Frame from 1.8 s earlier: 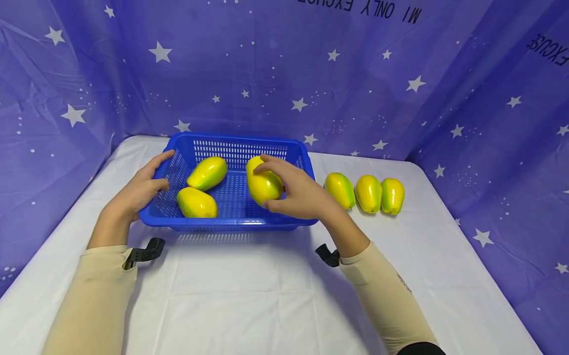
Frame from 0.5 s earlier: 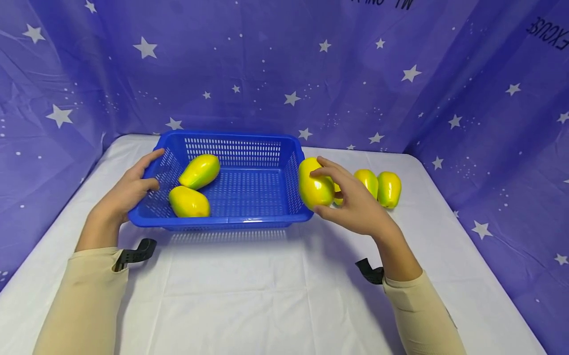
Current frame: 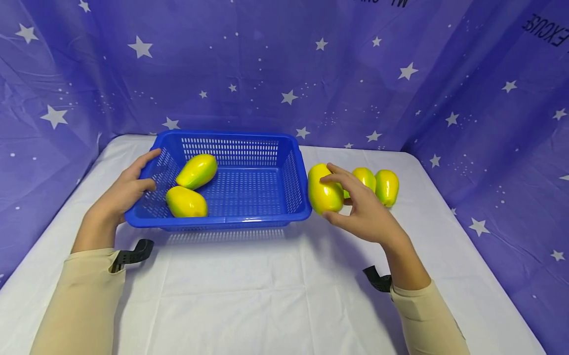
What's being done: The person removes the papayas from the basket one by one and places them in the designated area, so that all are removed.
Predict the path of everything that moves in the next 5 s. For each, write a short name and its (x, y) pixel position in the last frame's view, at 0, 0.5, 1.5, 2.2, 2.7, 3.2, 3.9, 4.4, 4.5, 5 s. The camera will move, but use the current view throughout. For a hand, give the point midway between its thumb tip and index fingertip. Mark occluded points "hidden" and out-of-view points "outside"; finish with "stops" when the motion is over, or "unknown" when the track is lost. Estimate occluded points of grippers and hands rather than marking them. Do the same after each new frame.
yellow-green papaya: (325, 190) (333, 205) (341, 221) (345, 226) (342, 226) (342, 226) stops
right hand: (323, 199) (331, 213) (339, 231) (342, 234) (341, 233) (343, 225) (316, 195) (272, 186) (265, 185) (229, 182)

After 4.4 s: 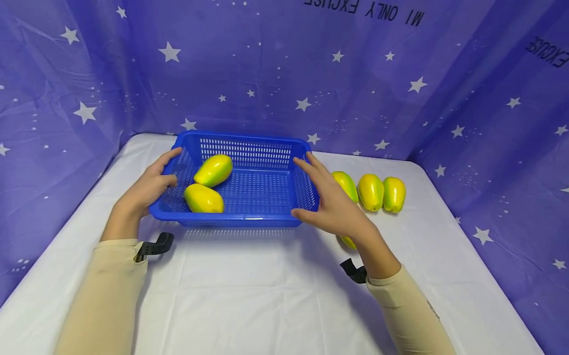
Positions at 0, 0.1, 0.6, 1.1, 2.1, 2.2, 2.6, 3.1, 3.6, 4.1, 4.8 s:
yellow-green papaya: (204, 199) (204, 199) (204, 199) (204, 199) (203, 200) (202, 200) (202, 200) (202, 197) (211, 188) (230, 179) (261, 171)
right hand: (292, 186) (285, 185) (252, 181) (222, 181) (189, 196) (188, 198) (190, 201) (193, 198) (204, 190) (224, 181) (255, 174)

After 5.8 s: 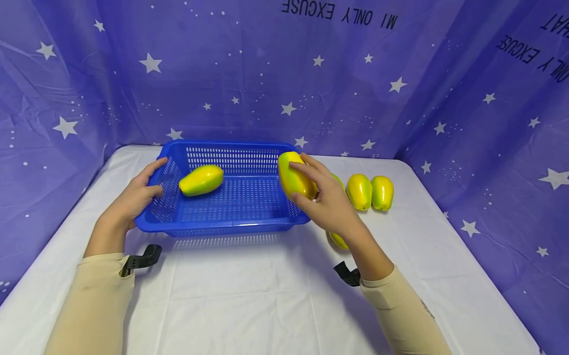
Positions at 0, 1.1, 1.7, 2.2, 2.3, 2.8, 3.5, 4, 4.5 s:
yellow-green papaya: (297, 177) (348, 197) (374, 214) (382, 227) (382, 228) (377, 233) stops
right hand: (290, 180) (344, 201) (371, 216) (379, 228) (378, 229) (372, 235) (370, 233) (369, 218) (340, 195)

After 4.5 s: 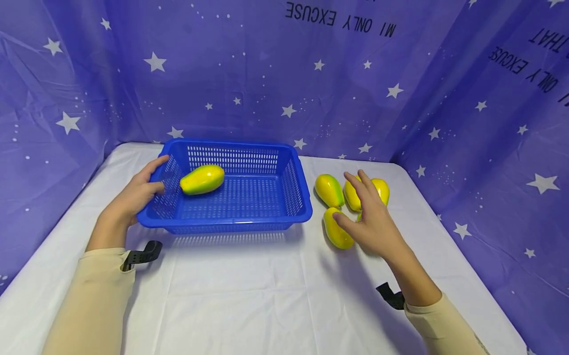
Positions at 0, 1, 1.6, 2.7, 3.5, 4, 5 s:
yellow-green papaya: (203, 179) (203, 179) (203, 179) (203, 179) (202, 188) (215, 190) (238, 164)
right hand: (339, 195) (268, 154) (223, 129) (183, 163) (183, 189) (201, 192) (227, 168)

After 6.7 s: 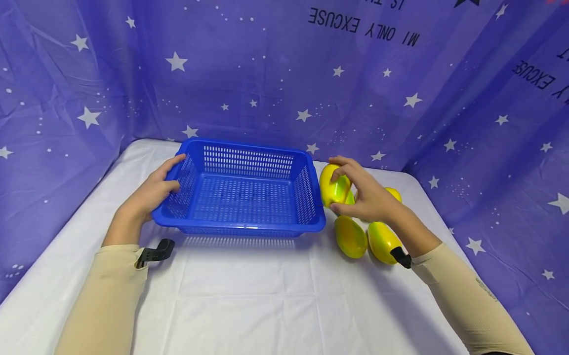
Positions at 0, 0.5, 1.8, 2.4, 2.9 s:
yellow-green papaya: (335, 185) (361, 197) (424, 239) (415, 244) (412, 244)
right hand: (331, 195) (359, 207) (424, 247) (412, 252) (412, 246)

